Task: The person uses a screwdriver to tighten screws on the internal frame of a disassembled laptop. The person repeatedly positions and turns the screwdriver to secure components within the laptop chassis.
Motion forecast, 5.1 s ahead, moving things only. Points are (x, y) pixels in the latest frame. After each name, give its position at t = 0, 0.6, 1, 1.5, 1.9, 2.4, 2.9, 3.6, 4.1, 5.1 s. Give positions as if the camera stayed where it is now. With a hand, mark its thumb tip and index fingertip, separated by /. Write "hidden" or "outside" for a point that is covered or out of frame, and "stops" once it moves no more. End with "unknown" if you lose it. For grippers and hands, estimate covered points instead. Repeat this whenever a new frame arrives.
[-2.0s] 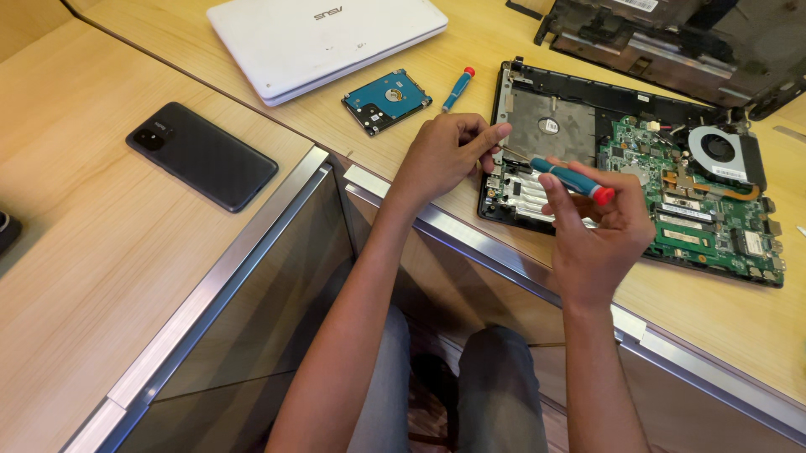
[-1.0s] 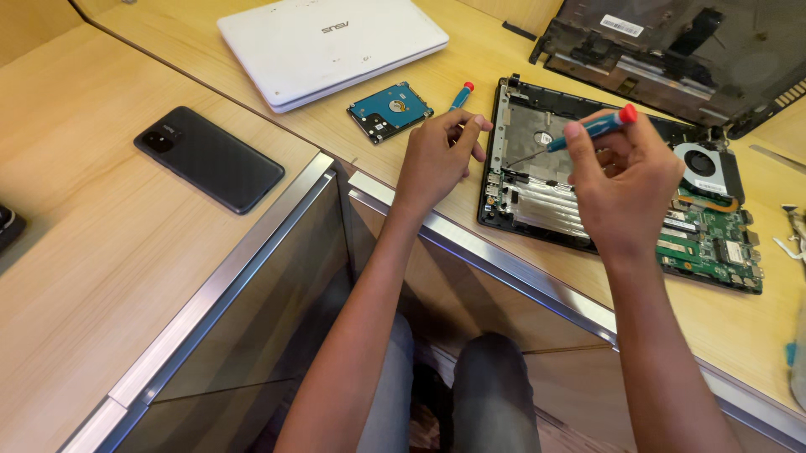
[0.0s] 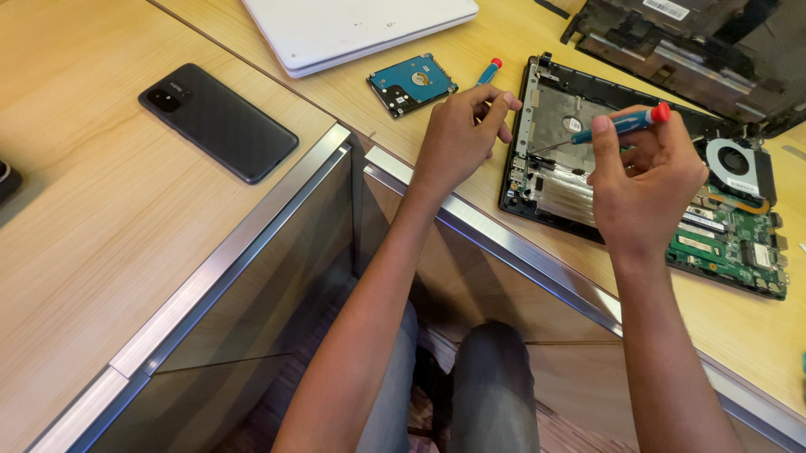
blue screwdriver with red cap: (609, 127) (607, 123) (609, 126) (614, 126) (634, 124) (602, 133) (621, 128) (597, 130) (613, 131) (620, 131)
left hand: (509, 95)/(521, 112) (509, 96)/(520, 112) (510, 96)/(521, 112) (509, 96)/(521, 113) (527, 149)/(547, 106) (544, 156)/(546, 147) (547, 140)/(534, 146) (538, 116)/(520, 143) (541, 136)/(530, 133) (531, 145)/(535, 136)
right hand: (598, 115)/(612, 123) (594, 112)/(609, 120) (599, 113)/(610, 124) (601, 112)/(611, 124) (655, 108)/(644, 129) (609, 118)/(608, 128) (640, 114)/(635, 123) (607, 120)/(610, 117) (631, 120)/(630, 122) (638, 115)/(640, 121)

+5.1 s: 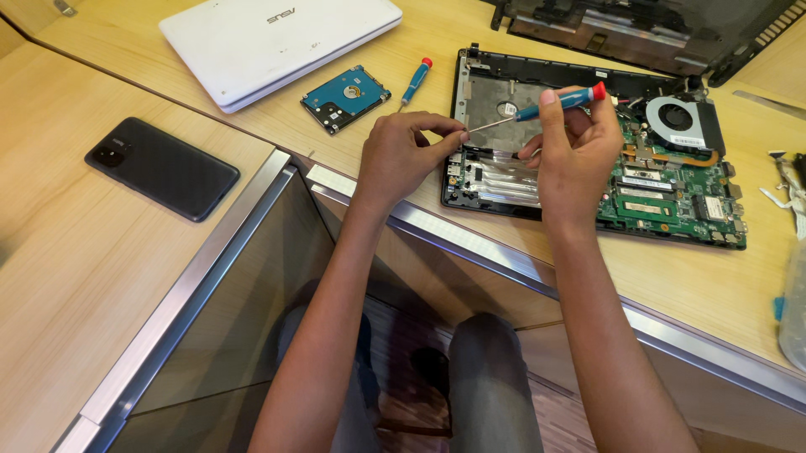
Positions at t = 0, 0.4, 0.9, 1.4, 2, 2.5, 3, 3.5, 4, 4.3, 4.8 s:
left hand: (461, 137)/(464, 128) (467, 137)/(467, 133) (461, 141)/(462, 132) (465, 146)/(463, 136) (465, 143)/(463, 135) (470, 142)/(462, 143) (467, 141)/(461, 141) (461, 146)/(460, 137) (463, 144)/(462, 128) (461, 128)/(461, 109) (437, 106)/(443, 110)
right hand: (549, 92)/(556, 96) (550, 92)/(554, 99) (541, 92)/(549, 97) (553, 94)/(560, 101) (552, 98)/(559, 102) (541, 97)/(549, 107) (536, 99)/(543, 106) (532, 102)/(542, 96) (534, 103)/(545, 97) (540, 100)/(549, 97) (524, 115)/(535, 109)

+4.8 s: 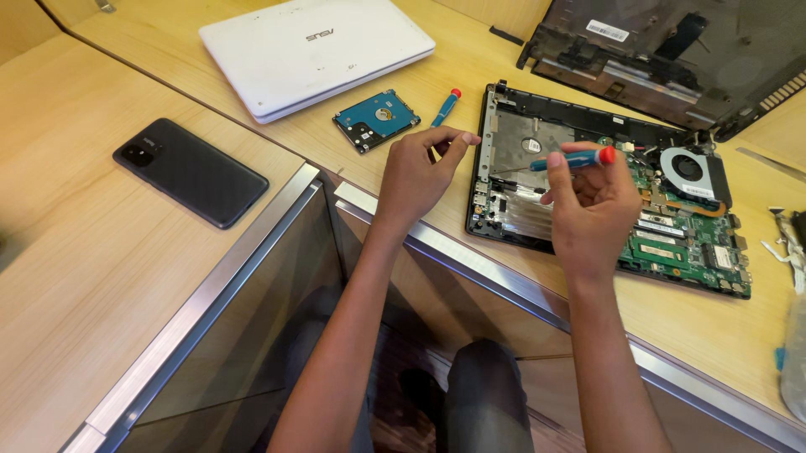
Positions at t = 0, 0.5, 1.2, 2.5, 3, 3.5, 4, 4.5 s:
left hand: (469, 137)/(473, 141) (466, 138)/(472, 143) (470, 139)/(474, 145) (501, 176)/(500, 166) (492, 177)/(491, 171) (488, 165)/(486, 156) (493, 179)/(490, 166) (492, 178)/(488, 166)
right hand: (555, 155)/(565, 149) (555, 156)/(565, 154) (537, 155)/(552, 153) (577, 146)/(582, 161) (579, 141)/(580, 155) (588, 142)/(591, 157) (580, 149)/(584, 161) (580, 147)/(584, 160)

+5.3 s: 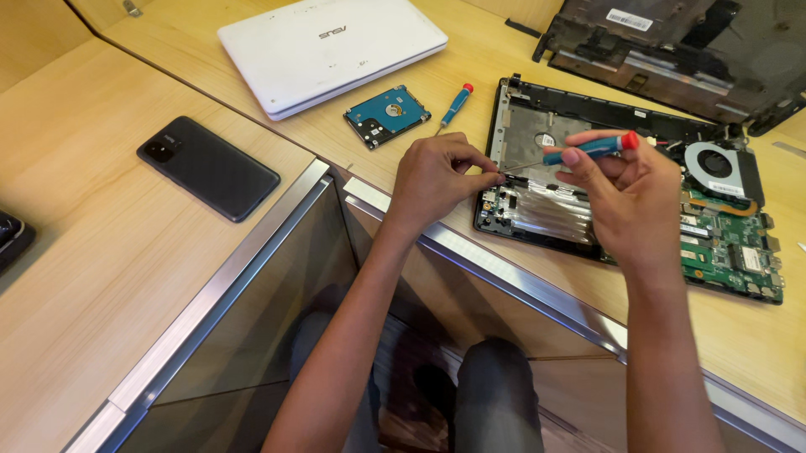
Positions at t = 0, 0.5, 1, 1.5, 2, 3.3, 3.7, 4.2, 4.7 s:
blue screwdriver with red cap: (574, 152) (582, 121) (577, 109) (585, 105) (569, 121) (553, 123) (555, 122) (552, 123) (546, 122)
left hand: (504, 177)/(493, 172) (500, 163)/(494, 153) (493, 151)/(491, 145) (497, 155)/(499, 148) (470, 119)/(487, 131) (469, 123)/(484, 138) stops
right hand: (565, 150)/(570, 143) (573, 118)/(567, 108) (560, 108)/(579, 97) (570, 98)/(583, 92) (553, 118)/(564, 111) (535, 115)/(550, 112) (537, 115)/(551, 113) (535, 118)/(550, 114) (525, 119)/(539, 115)

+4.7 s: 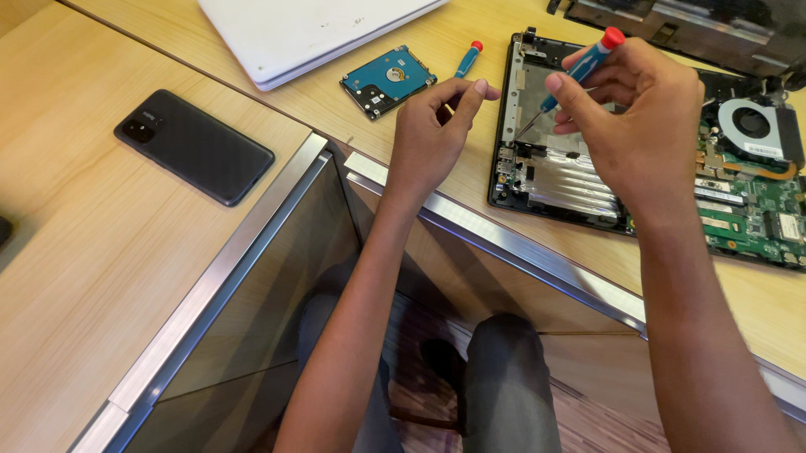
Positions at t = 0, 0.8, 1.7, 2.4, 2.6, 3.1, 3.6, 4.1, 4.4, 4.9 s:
blue screwdriver with red cap: (572, 79) hidden (611, 61) (568, 53) (571, 53) (599, 55) (595, 57) (599, 44) (582, 66) (587, 57)
left hand: (483, 85)/(500, 101) (583, 67)/(624, 34) (538, 80)/(550, 46) (506, 106)/(510, 102) (497, 100)/(507, 96) (500, 79)/(493, 93) (509, 87)/(506, 107) (503, 80)/(502, 105) stops
right hand: (548, 78)/(564, 72) (563, 93)/(548, 85) (591, 43)/(627, 55) (563, 27)/(581, 34) (562, 31)/(580, 41) (582, 45)/(607, 41) (586, 43)/(604, 46) (587, 30)/(605, 32) (574, 48)/(589, 45) (579, 50)/(599, 39)

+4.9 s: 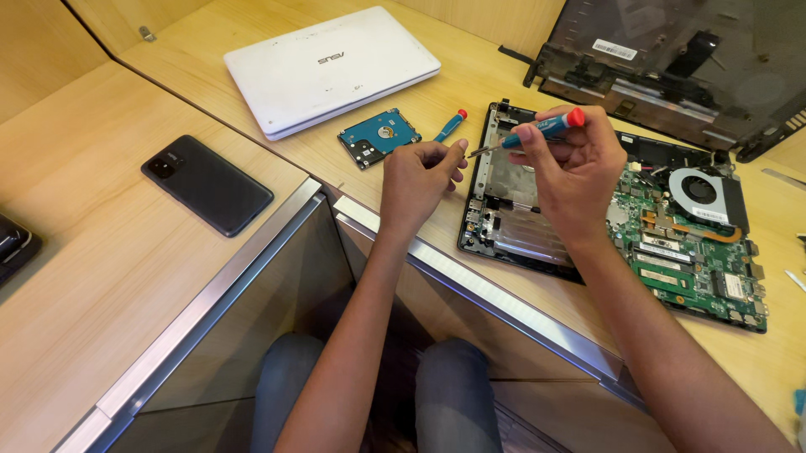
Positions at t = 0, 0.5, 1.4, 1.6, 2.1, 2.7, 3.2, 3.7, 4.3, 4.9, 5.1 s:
left hand: (466, 146)/(467, 168) (463, 146)/(466, 168) (455, 138)/(458, 160) (460, 142)/(464, 163) (457, 138)/(461, 159) (457, 139)/(461, 160) (457, 140)/(461, 160) (458, 141)/(462, 162) (463, 140)/(460, 141) (472, 157)/(469, 154) (462, 154)/(462, 151)

